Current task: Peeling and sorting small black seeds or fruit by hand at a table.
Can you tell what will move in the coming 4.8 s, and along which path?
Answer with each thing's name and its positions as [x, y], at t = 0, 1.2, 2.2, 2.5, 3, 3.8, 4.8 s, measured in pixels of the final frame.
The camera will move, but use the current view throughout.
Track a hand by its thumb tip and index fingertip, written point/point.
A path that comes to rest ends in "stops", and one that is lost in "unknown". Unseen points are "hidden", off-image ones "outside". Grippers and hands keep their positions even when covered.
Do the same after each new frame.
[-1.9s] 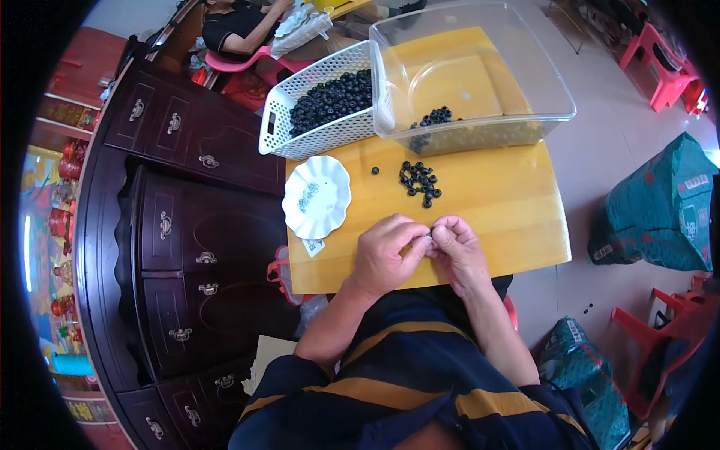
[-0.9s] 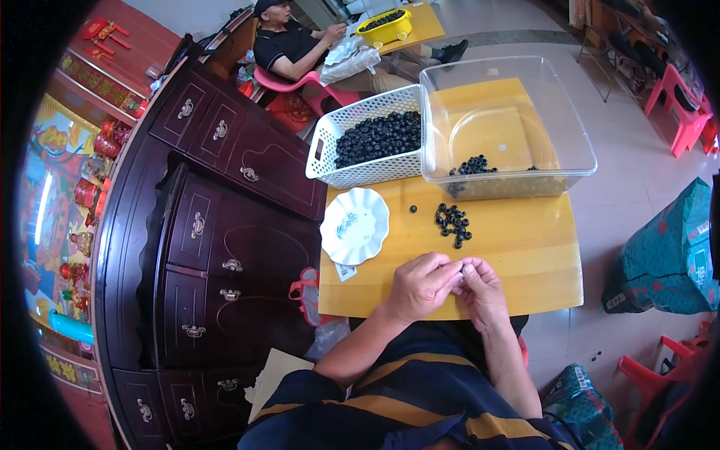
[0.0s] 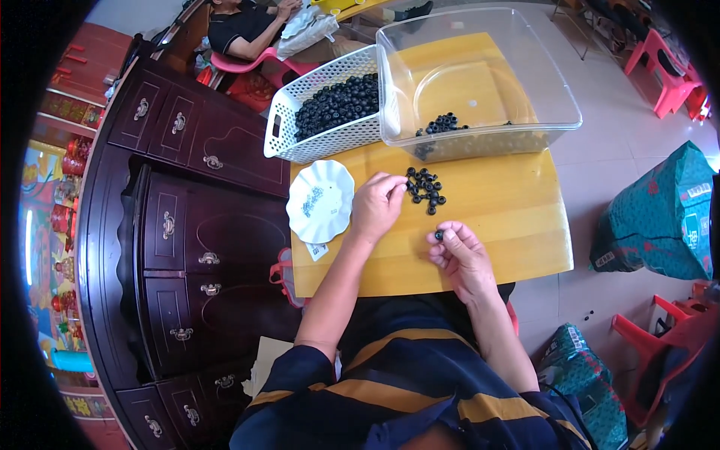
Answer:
small black bead: [439, 235] [435, 235] [430, 239] [429, 239] [428, 238] [422, 256] [418, 257]
left hand: [401, 186]/[402, 180] [401, 221]/[399, 212] [420, 242]/[422, 232] [422, 243]/[423, 234] [424, 242]/[420, 236] [423, 268]/[426, 245] [426, 270]/[423, 253]
right hand: [449, 230]/[442, 226] [445, 230]/[439, 224] [439, 235]/[433, 229] [439, 235]/[433, 230] [439, 237]/[433, 231] [430, 252]/[432, 245] [426, 255]/[433, 254]

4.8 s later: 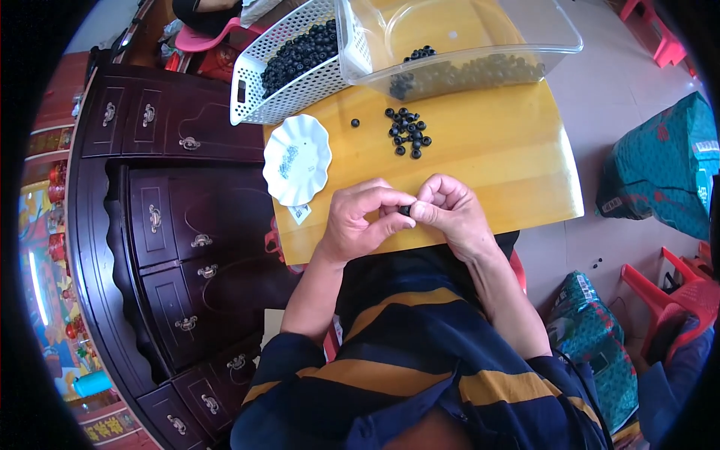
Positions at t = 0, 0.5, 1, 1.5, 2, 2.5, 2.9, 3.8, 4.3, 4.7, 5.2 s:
small black bead: [405, 209] [375, 170] hidden hidden hidden hidden hidden hidden hidden hidden hidden
small black bead: [399, 150] [399, 150] [399, 150] [400, 151] [409, 186] [411, 198] [410, 197] [411, 193] [414, 189] [415, 185] [415, 179]
left hand: [415, 223]/[410, 204] [383, 184]/[380, 169] [306, 96]/[303, 84] [397, 158]/[399, 145] [402, 190]/[407, 178] [314, 169]/[310, 154] [314, 166]/[312, 159] [402, 194]/[399, 188] [409, 191]/[407, 185] [431, 186]/[427, 143] [423, 154]/[428, 129]
right hand: [414, 206]/[422, 204] [418, 191]/[417, 188] [421, 187]/[421, 184] [421, 187]/[419, 184] [426, 183]/[418, 185] [419, 198]/[414, 189] [418, 198]/[409, 185] [417, 194]/[408, 181] [417, 192]/[410, 185] [422, 186]/[413, 179] [427, 181]/[420, 171]

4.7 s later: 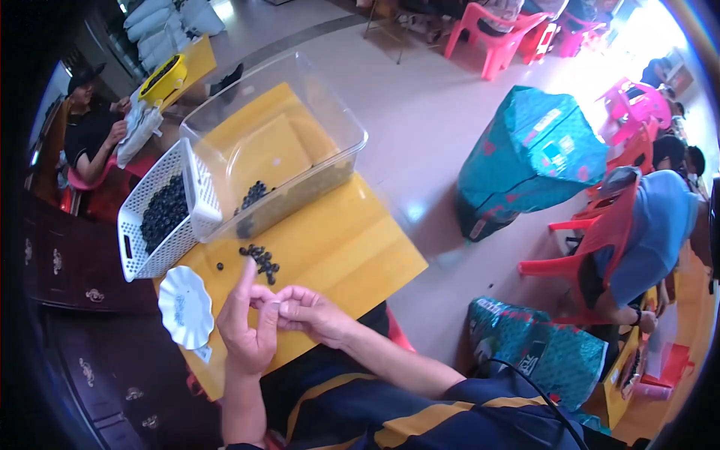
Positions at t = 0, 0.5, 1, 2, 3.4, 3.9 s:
small black bead: [274, 305] [275, 300] [287, 288] [280, 293] [278, 299] [274, 304]
left hand: [280, 305]/[263, 276] [264, 285]/[259, 266] [255, 284]/[251, 277] [264, 306]/[263, 303] [269, 306]/[263, 299] [273, 310]/[268, 304]
right hand: [282, 303]/[275, 300] [286, 297]/[279, 291] [300, 284]/[293, 277] [294, 287]/[288, 282] [290, 293]/[284, 288] [288, 299]/[280, 291]

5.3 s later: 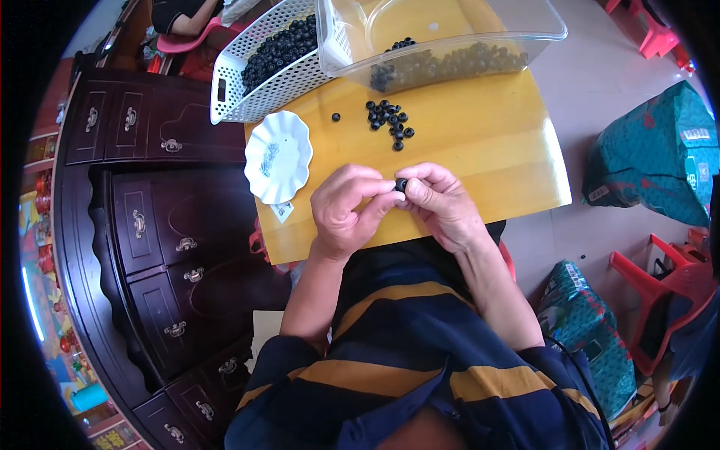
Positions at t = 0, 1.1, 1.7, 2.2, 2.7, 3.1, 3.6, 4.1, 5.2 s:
small black bead: [401, 184] [347, 186] hidden hidden hidden hidden hidden hidden hidden
small black bead: [398, 146] [398, 146] [398, 146] [398, 146] [386, 170] [390, 195] [396, 188] [402, 181] [389, 187]
left hand: [402, 195]/[388, 186] [353, 197]/[349, 185] [249, 102]/[245, 89] [386, 151]/[377, 140] [394, 175]/[385, 167] [375, 196]/[379, 178] [273, 169]/[270, 166] [273, 163]/[271, 162] [380, 191]/[382, 182]
right hand: [413, 182]/[404, 172] [380, 206]/[384, 196] [391, 202]/[394, 195] [392, 190]/[394, 186] [411, 178]/[409, 170] [400, 190]/[396, 188] unknown

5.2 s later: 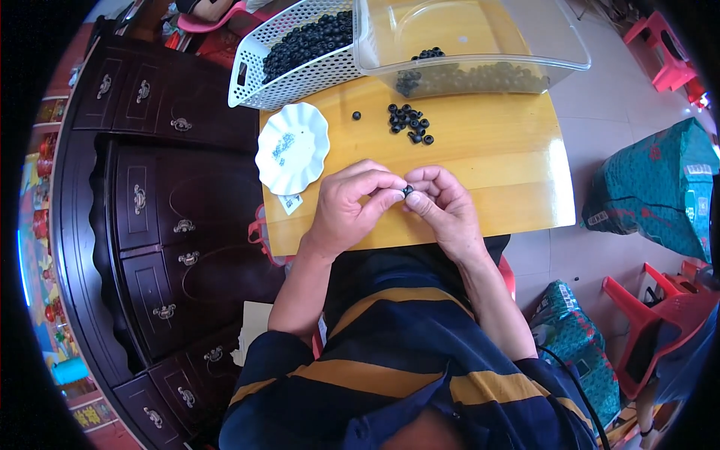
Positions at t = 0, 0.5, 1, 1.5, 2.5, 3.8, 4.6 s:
small black bead: [407, 190] [425, 181] hidden hidden [419, 188] [402, 203] hidden
left hand: [396, 193]/[399, 185] [398, 170]/[401, 155] [410, 144]/[413, 132] [399, 151]/[400, 145] [410, 189]/[402, 183] [403, 213]/[406, 201] [269, 92]/[271, 86]
right hand: [410, 193]/[405, 180] [429, 184]/[423, 174] unknown

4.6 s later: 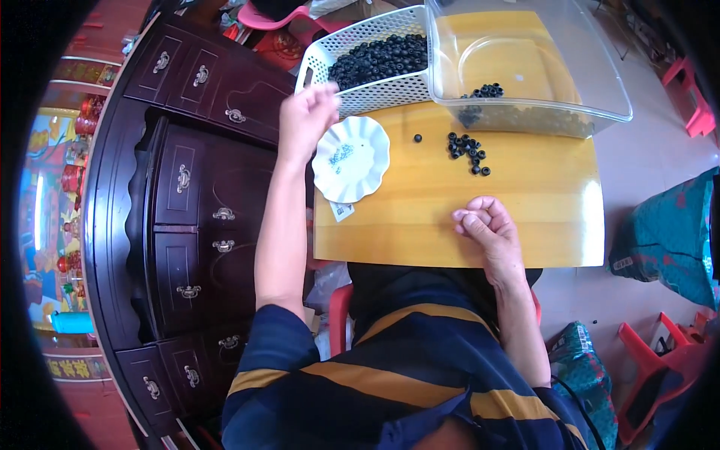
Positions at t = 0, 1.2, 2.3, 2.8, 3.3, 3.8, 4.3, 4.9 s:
small black bead: hidden hidden hidden hidden hidden [409, 215] [396, 232] [393, 237]
left hand: [336, 102]/[337, 96] [437, 239]/[437, 233] [408, 231]/[408, 234] [393, 231]/[390, 231] [387, 225]/[387, 227] [354, 164]/[349, 160] [393, 244]/[395, 232] [388, 240]/[391, 239]
right hand: [468, 215]/[470, 207] [450, 227]/[441, 230] [421, 224]/[419, 225] [408, 216]/[404, 223] [400, 221]/[398, 226] [411, 213]/[410, 218] [402, 226]/[400, 231] [398, 234]/[399, 239]

